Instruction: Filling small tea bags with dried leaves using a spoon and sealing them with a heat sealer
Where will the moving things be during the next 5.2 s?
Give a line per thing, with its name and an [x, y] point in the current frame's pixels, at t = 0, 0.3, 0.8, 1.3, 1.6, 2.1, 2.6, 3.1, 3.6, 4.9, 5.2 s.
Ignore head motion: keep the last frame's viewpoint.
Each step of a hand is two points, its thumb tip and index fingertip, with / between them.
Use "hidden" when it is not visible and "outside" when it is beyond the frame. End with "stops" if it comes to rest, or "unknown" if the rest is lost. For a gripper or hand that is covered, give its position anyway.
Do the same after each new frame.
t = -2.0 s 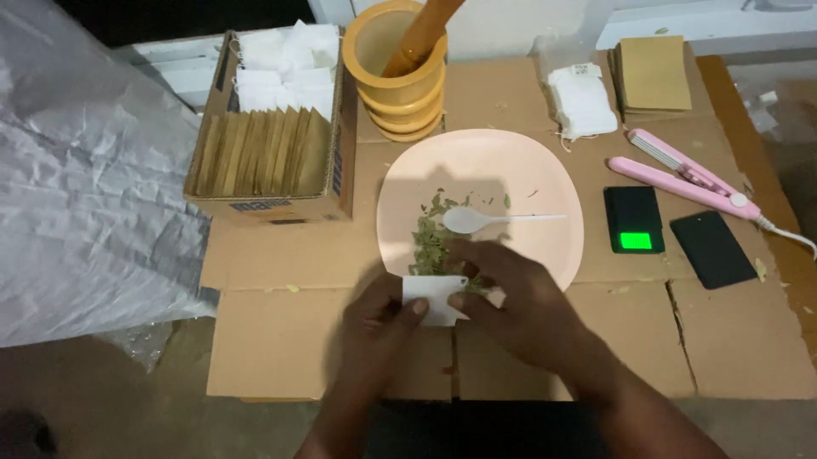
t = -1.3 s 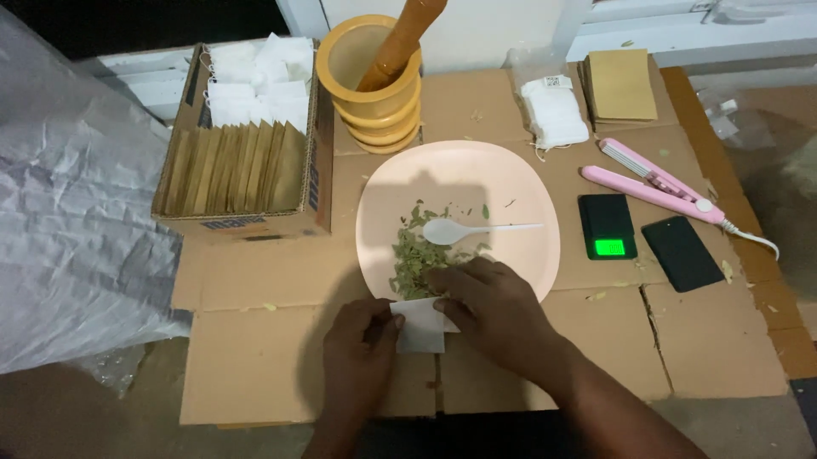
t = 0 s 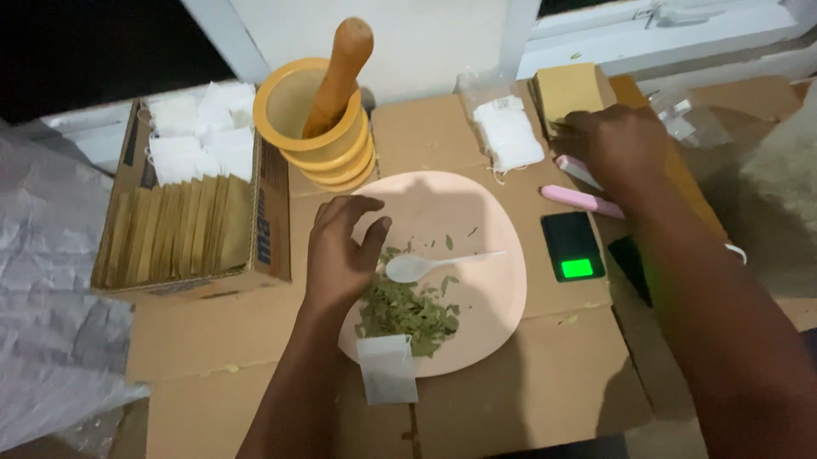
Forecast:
brown paper envelope: [569, 94] [567, 93] [534, 107] [392, 241] [392, 238] [388, 239] [387, 244] [382, 243] [375, 237] [391, 238] [402, 239]
left hand: [383, 220]/[382, 208] [377, 223]/[377, 209] [363, 224]/[362, 203] [395, 236]/[389, 212] [395, 237]/[387, 214] [395, 236]/[387, 209] [398, 247]/[392, 223] [412, 245]/[392, 219] [399, 237]/[381, 208] [386, 234]/[390, 226] [396, 239]/[396, 228]
right hand: [560, 142]/[571, 123] [567, 144]/[577, 114] [588, 123]/[584, 115] [423, 236]/[419, 221] [419, 239]/[414, 213] [424, 240]/[421, 209] [426, 242]/[416, 216] [426, 239]/[420, 236] [422, 231]/[416, 243] [406, 242]/[417, 240] [407, 246]/[437, 268]

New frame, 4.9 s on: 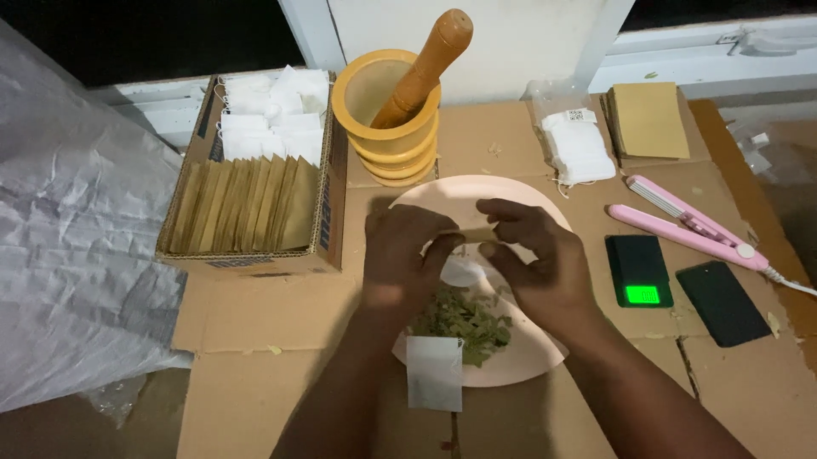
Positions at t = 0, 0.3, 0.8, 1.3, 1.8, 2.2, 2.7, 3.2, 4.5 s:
white filled tea bag: [435, 372] [435, 372] [435, 372] [435, 372] [435, 372] [435, 372] [429, 372] [503, 242] [500, 240]
brown paper envelope: [474, 236] [483, 239] [483, 241] [477, 268] [474, 268] [438, 238] [423, 231] [422, 227] [447, 236]
left hand: [455, 233]/[461, 225] [464, 239]/[465, 228] [451, 236]/[452, 227] [452, 302]/[485, 225] [446, 293]/[484, 224] [419, 267]/[442, 196] [407, 265]/[426, 191] [422, 229]/[418, 182] [429, 262]/[447, 188]
right hand: [478, 244]/[492, 243] [478, 248]/[508, 274] [479, 245]/[519, 268] [486, 239]/[515, 266] [479, 247]/[499, 277] [513, 256]/[495, 246] [441, 383]/[408, 334] [518, 239]/[525, 226] [500, 235]/[505, 224]

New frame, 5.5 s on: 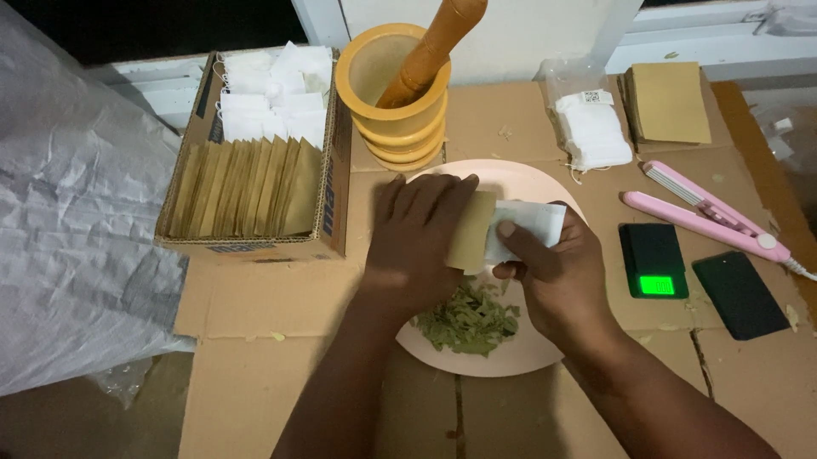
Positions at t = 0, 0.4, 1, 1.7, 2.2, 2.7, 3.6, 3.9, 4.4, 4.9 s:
white filled tea bag: [520, 228] [523, 230] [513, 227] [511, 266] [511, 277] [510, 270] [483, 286] [482, 284] hidden hidden
brown paper envelope: [470, 232] [475, 235] [467, 235] [469, 251] [477, 255] [450, 210] [448, 220] [446, 220] [455, 224] [453, 225]
left hand: [455, 269]/[473, 182] [456, 272]/[479, 186] [441, 267]/[471, 186] [464, 272]/[496, 225] [464, 274]/[502, 223] [407, 191]/[395, 157] [411, 191]/[428, 157] [404, 193]/[424, 160] [414, 195]/[458, 168] [415, 197]/[452, 168]
right hand: [505, 221]/[516, 221] [496, 220]/[510, 221] [503, 229]/[516, 206] [526, 256]/[495, 255] [533, 262]/[496, 258] [493, 236]/[502, 245] [480, 266]/[492, 256] [480, 267]/[488, 259] [487, 274]/[503, 244] [484, 260]/[499, 246]

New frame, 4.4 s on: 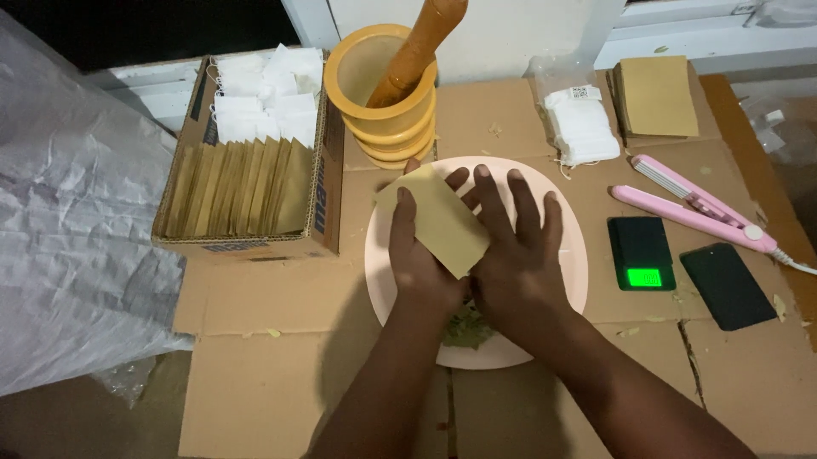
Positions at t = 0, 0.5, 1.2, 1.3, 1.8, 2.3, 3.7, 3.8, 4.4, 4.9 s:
brown paper envelope: [437, 219] [435, 220] [438, 222] [438, 221] [438, 221] [410, 212] [480, 259] [477, 254] stops
left hand: [396, 191]/[439, 164] [396, 193]/[433, 164] [398, 195]/[412, 165] [400, 195]/[412, 165] [398, 198]/[413, 167] [358, 193]/[378, 164] [474, 251]/[471, 237] [470, 245]/[465, 233] [464, 233]/[463, 227] [465, 236]/[463, 223]
right hand: [470, 267]/[484, 238] [466, 254]/[479, 239] [470, 255]/[481, 237] [472, 255]/[480, 234] [471, 249]/[476, 233] [488, 230]/[473, 217] [498, 223]/[507, 183] [504, 220]/[509, 183] [562, 201]/[573, 158] [690, 232]/[696, 209]

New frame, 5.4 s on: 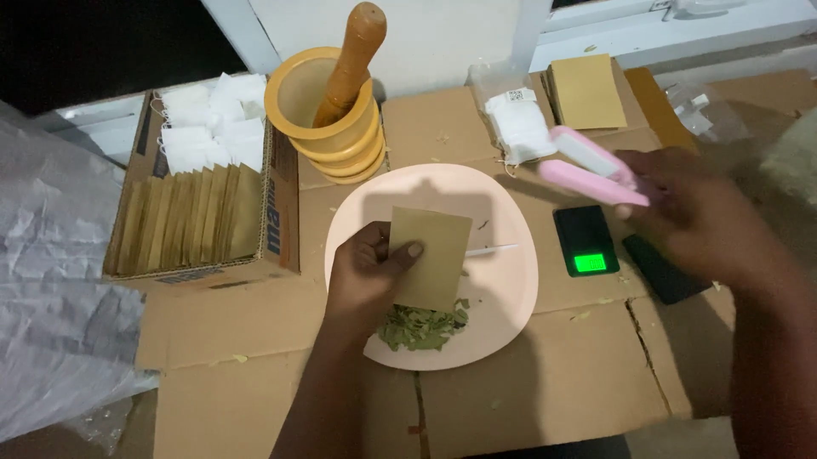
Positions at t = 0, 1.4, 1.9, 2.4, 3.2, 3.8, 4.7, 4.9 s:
brown paper envelope: [428, 259] [422, 263] [422, 264] [422, 264] [418, 270] stops
pink heat sealer: [613, 177] [463, 234] [464, 233] [463, 234] [457, 240] stops
left hand: [418, 244]/[419, 234] [412, 248]/[414, 222] [413, 249]/[415, 228] [411, 247]/[413, 222] [398, 239]/[403, 224] stops
right hand: [622, 216]/[614, 168] [473, 254]/[468, 215] [474, 253]/[469, 216] [474, 251]/[468, 215] [469, 258]/[463, 224] stops

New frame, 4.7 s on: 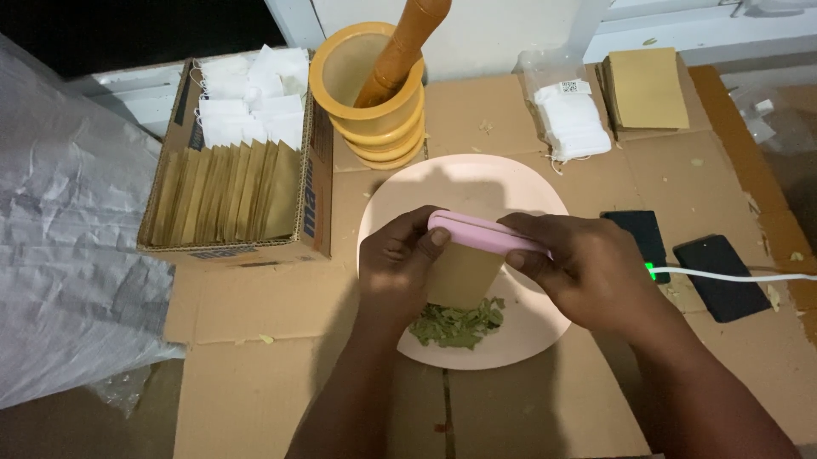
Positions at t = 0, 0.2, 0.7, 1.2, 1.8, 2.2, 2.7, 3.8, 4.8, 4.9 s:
brown paper envelope: [462, 268] [462, 267] [462, 267] [461, 267] [462, 269] [461, 268] [466, 270] [445, 244] [381, 180] [376, 180]
pink heat sealer: [504, 237] [504, 236] [504, 236] [505, 238] [506, 237] [505, 238] [508, 227] [674, 206] stops
left hand: [444, 229]/[451, 220] [442, 229]/[451, 217] [444, 229]/[450, 217] [443, 230]/[450, 220] [444, 230]/[449, 216] [444, 229]/[452, 225] [459, 232]/[436, 190] [415, 212]/[415, 211] [340, 187]/[339, 151] [332, 183]/[328, 151]
right hand: [514, 257]/[508, 222] [515, 255]/[508, 221] [515, 257]/[508, 221] [515, 258]/[507, 223] [514, 257]/[505, 224] [514, 257]/[506, 222] [514, 241]/[505, 206] [536, 227]/[531, 190] [414, 146]/[388, 129] [414, 140]/[390, 117]

